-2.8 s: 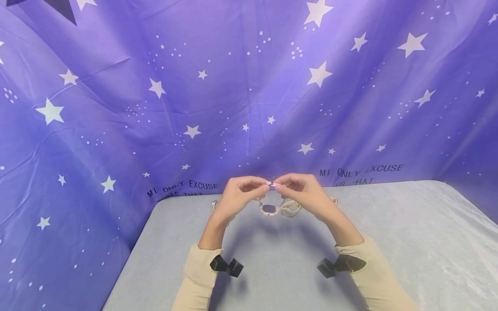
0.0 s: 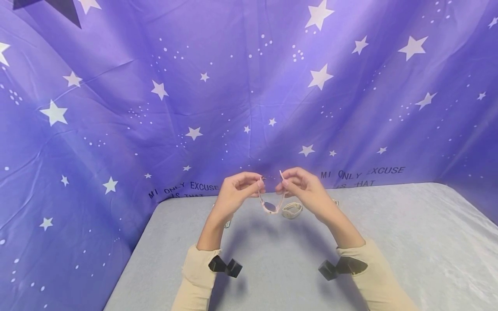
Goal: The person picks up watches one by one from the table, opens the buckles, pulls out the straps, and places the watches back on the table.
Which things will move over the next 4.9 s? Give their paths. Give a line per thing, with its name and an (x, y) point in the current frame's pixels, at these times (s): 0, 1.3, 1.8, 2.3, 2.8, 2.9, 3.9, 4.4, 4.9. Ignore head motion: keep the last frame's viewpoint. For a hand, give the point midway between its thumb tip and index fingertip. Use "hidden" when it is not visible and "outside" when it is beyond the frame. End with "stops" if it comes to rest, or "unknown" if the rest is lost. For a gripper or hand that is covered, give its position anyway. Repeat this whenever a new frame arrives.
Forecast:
pink watch: (270, 206) (257, 197) (251, 198) (244, 211) (243, 218) stops
left hand: (265, 183) (259, 185) (253, 187) (249, 196) (246, 201) (246, 201) (244, 204) stops
right hand: (285, 181) (282, 180) (276, 181) (267, 188) (263, 193) (263, 193) (260, 198) stops

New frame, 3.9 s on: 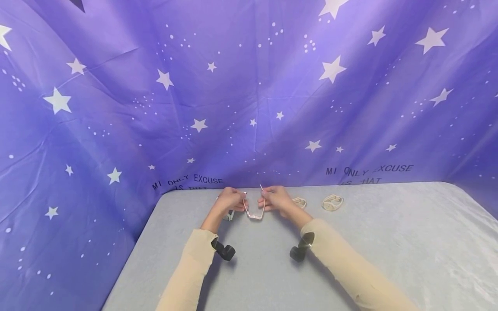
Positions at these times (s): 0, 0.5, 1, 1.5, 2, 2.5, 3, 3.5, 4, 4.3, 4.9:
left hand: (248, 198) (249, 199) (248, 201) (249, 199) (249, 200) (248, 201) (249, 187) (277, 183) (289, 197) (292, 201) (295, 202)
right hand: (265, 193) (262, 193) (263, 194) (263, 196) (265, 193) (265, 194) (272, 184) (300, 180) (304, 200) (306, 205) (307, 207)

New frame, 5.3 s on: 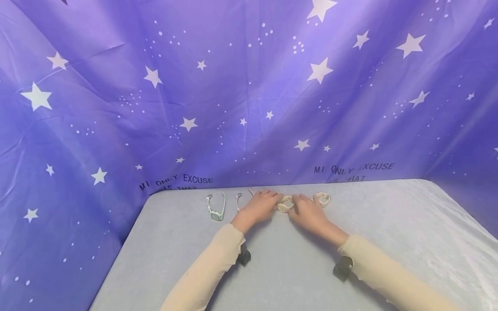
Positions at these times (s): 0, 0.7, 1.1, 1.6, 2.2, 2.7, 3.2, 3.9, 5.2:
cream watch: (285, 204) (282, 203) (282, 203) (283, 201) (279, 179) (281, 173) (277, 177) stops
left hand: (284, 201) (284, 202) (282, 204) (282, 201) (277, 181) (278, 176) (275, 177) (274, 180) (274, 183)
right hand: (295, 206) (293, 203) (293, 203) (294, 201) (291, 180) (290, 174) (286, 175) (282, 179) (283, 180)

